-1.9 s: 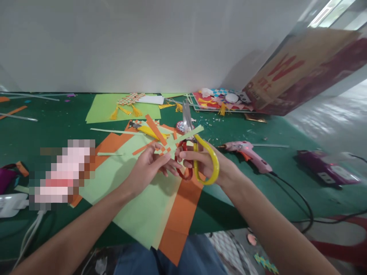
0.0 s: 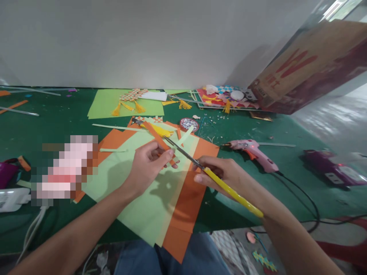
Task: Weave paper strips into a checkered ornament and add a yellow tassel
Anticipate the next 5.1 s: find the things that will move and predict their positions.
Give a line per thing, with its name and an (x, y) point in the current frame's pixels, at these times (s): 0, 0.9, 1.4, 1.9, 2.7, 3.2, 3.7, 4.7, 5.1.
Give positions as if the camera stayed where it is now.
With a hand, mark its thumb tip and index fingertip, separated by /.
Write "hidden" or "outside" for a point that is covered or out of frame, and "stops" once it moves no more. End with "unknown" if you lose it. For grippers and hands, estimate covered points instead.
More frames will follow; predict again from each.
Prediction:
scissors with red and yellow handles: (205, 170) (204, 169) (204, 169) (204, 169) (204, 153) (232, 157) (233, 182) (214, 173) (213, 174)
orange and green woven paper piece: (170, 151) (170, 152) (170, 152) (170, 152) (180, 166) (174, 156) (169, 153) (172, 155) (172, 155)
left hand: (176, 150)/(170, 157) (175, 149)/(170, 155) (175, 149)/(170, 155) (174, 148)/(169, 155) (189, 173)/(176, 172) (186, 159)/(177, 166) (181, 154)/(176, 163) (185, 157)/(177, 165) (185, 156)/(176, 165)
right hand: (188, 176)/(203, 179) (186, 176)/(200, 179) (187, 175)/(199, 178) (187, 176)/(197, 178) (184, 164)/(188, 151) (210, 173)/(213, 156) (218, 190)/(222, 188) (201, 182)/(208, 183) (198, 183)/(206, 184)

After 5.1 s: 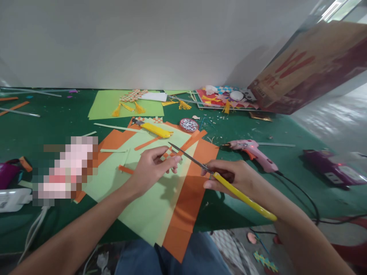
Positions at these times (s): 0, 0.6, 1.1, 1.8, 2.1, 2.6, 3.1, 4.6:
orange and green woven paper piece: (171, 155) (167, 148) (133, 132) (118, 128) (121, 127) (156, 148) stops
left hand: (184, 156)/(176, 165) (164, 135)/(170, 149) (132, 115)/(132, 127) (110, 114)/(109, 116) (110, 116)/(109, 117) (138, 146)/(140, 136) (119, 198)/(122, 179) (121, 228)/(131, 213)
right hand: (198, 183)/(206, 184) (209, 180)/(210, 171) (220, 173)/(210, 166) (148, 201)/(145, 174) (148, 184)/(149, 164) (136, 211)/(124, 199) (141, 193)/(134, 179) (137, 170)/(124, 172)

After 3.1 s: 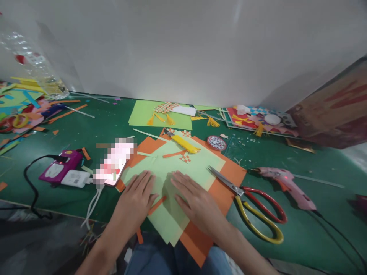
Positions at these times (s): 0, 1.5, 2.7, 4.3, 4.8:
pink hot glue gun: (285, 181) (285, 181) (285, 181) (285, 181) (291, 171)
left hand: (157, 193)/(158, 178) (160, 217)/(166, 208) (131, 234)/(141, 222) (161, 220)/(175, 211) (157, 214)/(177, 202)
right hand: (175, 194)/(168, 181) (171, 174)/(159, 173) (155, 183)/(153, 168) (283, 199)/(270, 187) (303, 185)/(299, 187)

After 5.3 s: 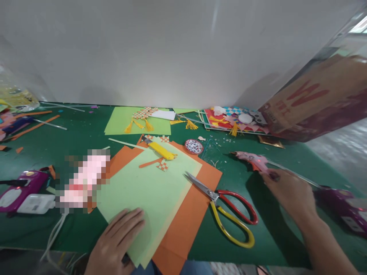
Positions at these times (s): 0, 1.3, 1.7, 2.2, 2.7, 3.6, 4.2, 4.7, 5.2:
yellow utility knife: (161, 150) (160, 150) (171, 140) (165, 143) stops
long pale green paper strip: (128, 144) (132, 125) (149, 180) (133, 160) (138, 182) (135, 206) (134, 207) (133, 208) hidden
narrow orange paper strip: hidden (138, 142) (138, 142) (138, 142) (138, 142) hidden hidden (127, 116) (62, 232)
left hand: (138, 248)/(147, 223) (135, 125)/(133, 131) (151, 158)/(146, 164) (131, 149)/(135, 152) (144, 156)/(140, 165) (154, 172)/(155, 174) (154, 171)/(155, 175) (153, 172)/(156, 174) (156, 171)/(156, 169)
right hand: (261, 172)/(261, 174) (165, 159)/(168, 156) (174, 148)/(178, 148) (151, 163)/(150, 163) (152, 168)/(151, 171) (143, 144)/(138, 147) (140, 144)/(139, 148) (136, 109)/(133, 112) (117, 169)/(112, 175)

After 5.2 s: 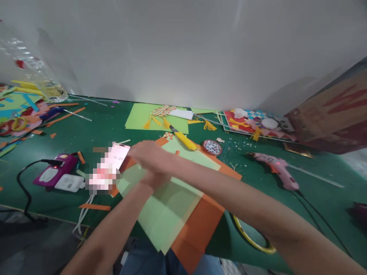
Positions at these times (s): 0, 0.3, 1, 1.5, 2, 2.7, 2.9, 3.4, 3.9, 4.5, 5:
yellow utility knife: (185, 140) (185, 140) (186, 141) (186, 126) (192, 126) stops
long pale green paper strip: hidden hidden hidden (149, 186) (149, 186) (157, 160) (161, 149) (165, 131) (130, 136) (142, 154) hidden
short orange paper strip: (177, 154) (177, 154) (177, 154) (177, 154) (177, 154) (177, 154) (178, 162) (169, 141) (144, 151) (132, 161) hidden
wide orange paper strip: (161, 141) (161, 141) (161, 141) (161, 141) (166, 135) (155, 128) (147, 129) (144, 144) (130, 143) (139, 153) hidden
left hand: (175, 164)/(174, 163) (172, 166)/(174, 167) (173, 165)/(175, 165) (157, 151)/(160, 147) (151, 147)/(153, 138) (144, 137)/(143, 129) (141, 138)/(143, 131) (152, 136)/(146, 140) (137, 130)/(141, 142) (131, 168)/(135, 179) unknown
right hand: (141, 158)/(135, 163) (156, 146)/(152, 149) (174, 130)/(172, 130) (185, 132)/(188, 131) (175, 151)/(171, 147) (164, 151)/(160, 155) (178, 148)/(170, 149) (179, 140)/(177, 142) (153, 147)/(150, 150) (139, 145)/(140, 138) (164, 125)/(165, 124)

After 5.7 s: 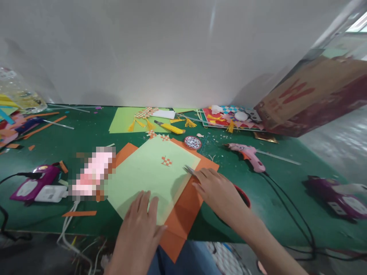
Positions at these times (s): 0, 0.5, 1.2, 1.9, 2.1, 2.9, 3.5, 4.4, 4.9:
scissors with red and yellow handles: (213, 190) (225, 193) (234, 190) (237, 196) stops
small checkered woven paper piece: (165, 137) (165, 137) (165, 137) (165, 138) (164, 138) (175, 120) (175, 139) (178, 145) (176, 146)
pale green paper sheets: (150, 180) (150, 175) (151, 178) (150, 190) stops
orange paper sheets: (183, 209) (183, 209) (191, 199) (183, 211) stops
left hand: (155, 218)/(158, 200) (140, 219)/(156, 202) (175, 234)/(191, 235) (166, 162)/(169, 161) (171, 166)/(169, 161) (169, 164)/(170, 162) (168, 162)/(168, 162) (170, 166)/(172, 165) (170, 165)/(171, 162)
right hand: (196, 182)/(193, 179) (220, 186)/(214, 176) (219, 181)/(212, 171) (166, 139)/(164, 138) (164, 138)/(162, 138) (173, 123)/(176, 128) (176, 138)/(178, 146) (180, 151)/(177, 145) (178, 150)/(175, 149)

